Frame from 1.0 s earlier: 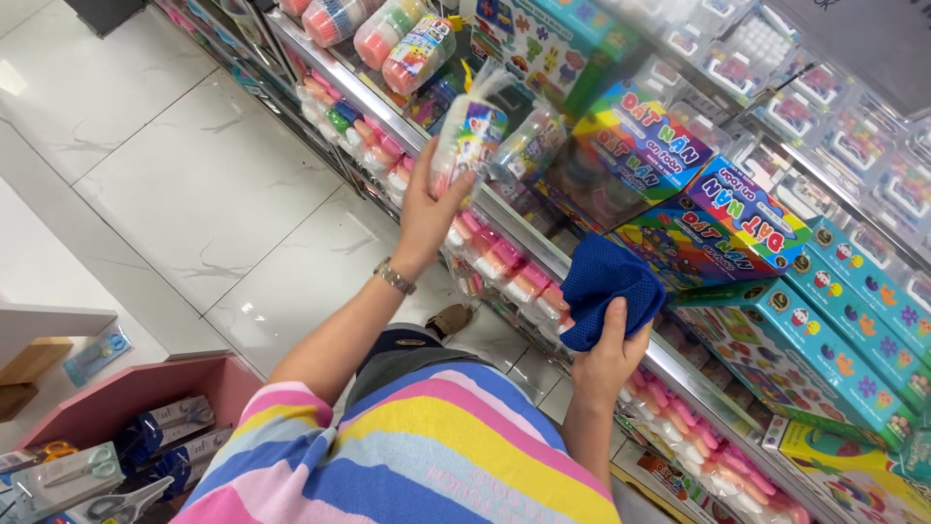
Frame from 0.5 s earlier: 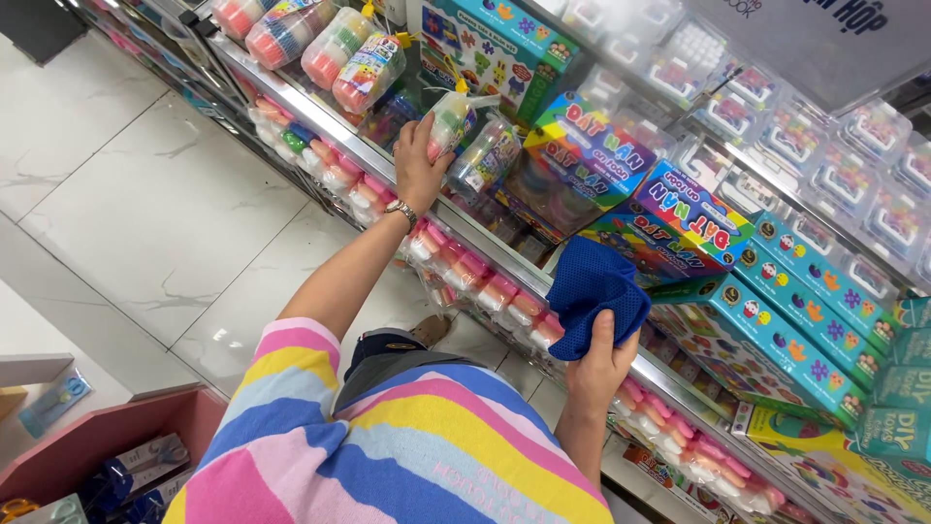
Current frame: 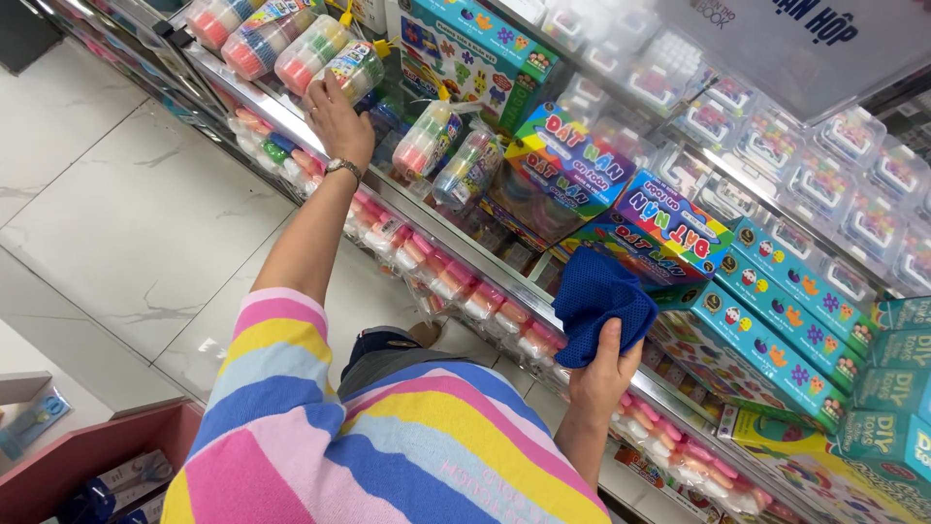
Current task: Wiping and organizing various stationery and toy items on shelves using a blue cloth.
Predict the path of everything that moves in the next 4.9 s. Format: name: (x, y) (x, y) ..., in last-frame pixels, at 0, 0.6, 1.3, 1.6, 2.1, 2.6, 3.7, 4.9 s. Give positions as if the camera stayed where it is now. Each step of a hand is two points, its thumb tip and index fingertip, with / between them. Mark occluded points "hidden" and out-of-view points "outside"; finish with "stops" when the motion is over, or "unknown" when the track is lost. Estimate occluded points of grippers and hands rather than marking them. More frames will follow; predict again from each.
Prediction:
blue cloth: (601, 301) (593, 298) (540, 307) (564, 308) (519, 284) (444, 246) (376, 224) (362, 205)
clay bottle with yellow loop cap: (351, 74) (373, 85) (525, 274) (517, 313) (463, 301) (366, 231) (301, 36) (347, 54)
clay bottle with yellow loop cap: (311, 52) (311, 52) (311, 52) (311, 52) (311, 52) (311, 52) (311, 52) (328, 21)
left hand: (362, 116)/(323, 73) (391, 125)/(352, 102) (514, 310)/(494, 256) (504, 332)/(515, 319) (431, 317)/(471, 341) (360, 257)/(378, 251) (313, 107)/(280, 45) (339, 60)/(301, 12)
right hand: (618, 324)/(623, 300) (616, 318)/(617, 294) (545, 314)/(555, 275) (549, 319)/(579, 273) (527, 300)/(491, 262) (432, 240)/(439, 230) (373, 216)/(387, 213) (363, 203)/(388, 196)

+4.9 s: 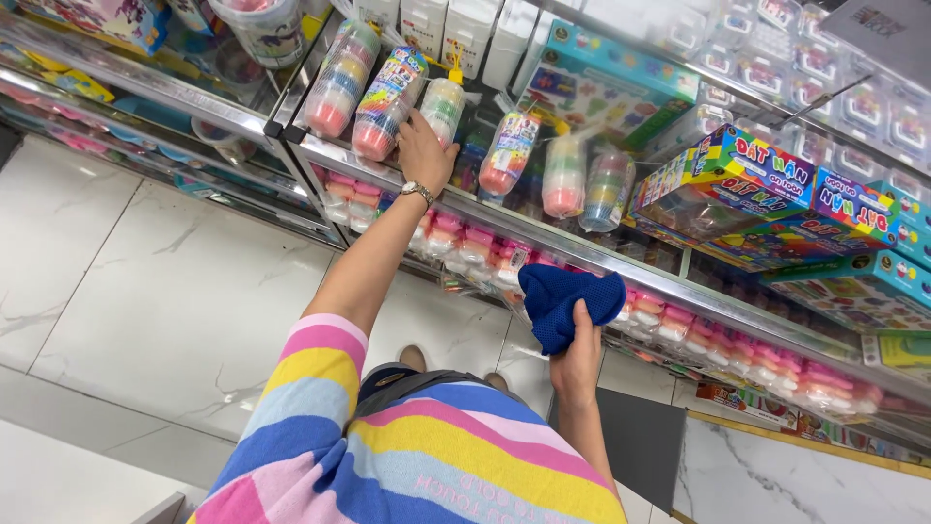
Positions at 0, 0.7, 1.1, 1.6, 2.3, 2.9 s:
blue cloth: (567, 301) (525, 239) (519, 240) (537, 209) (596, 194) (541, 188)
clay bottle with yellow loop cap: (439, 112) (483, 235) (482, 258) (465, 188) (486, 149) (486, 149)
clay bottle with colorful label: (388, 102) (388, 102) (388, 102) (388, 102) (388, 102) (414, 132)
left hand: (456, 148)/(411, 109) (482, 274)/(458, 233) (451, 260)/(486, 266) (459, 204)/(456, 204) (455, 164)/(411, 126) (432, 177)/(395, 157)
right hand: (582, 303)/(582, 284) (513, 245)/(513, 228) (524, 250)/(501, 236) (546, 201)/(531, 189) (609, 188)/(594, 175) (570, 173)/(540, 168)

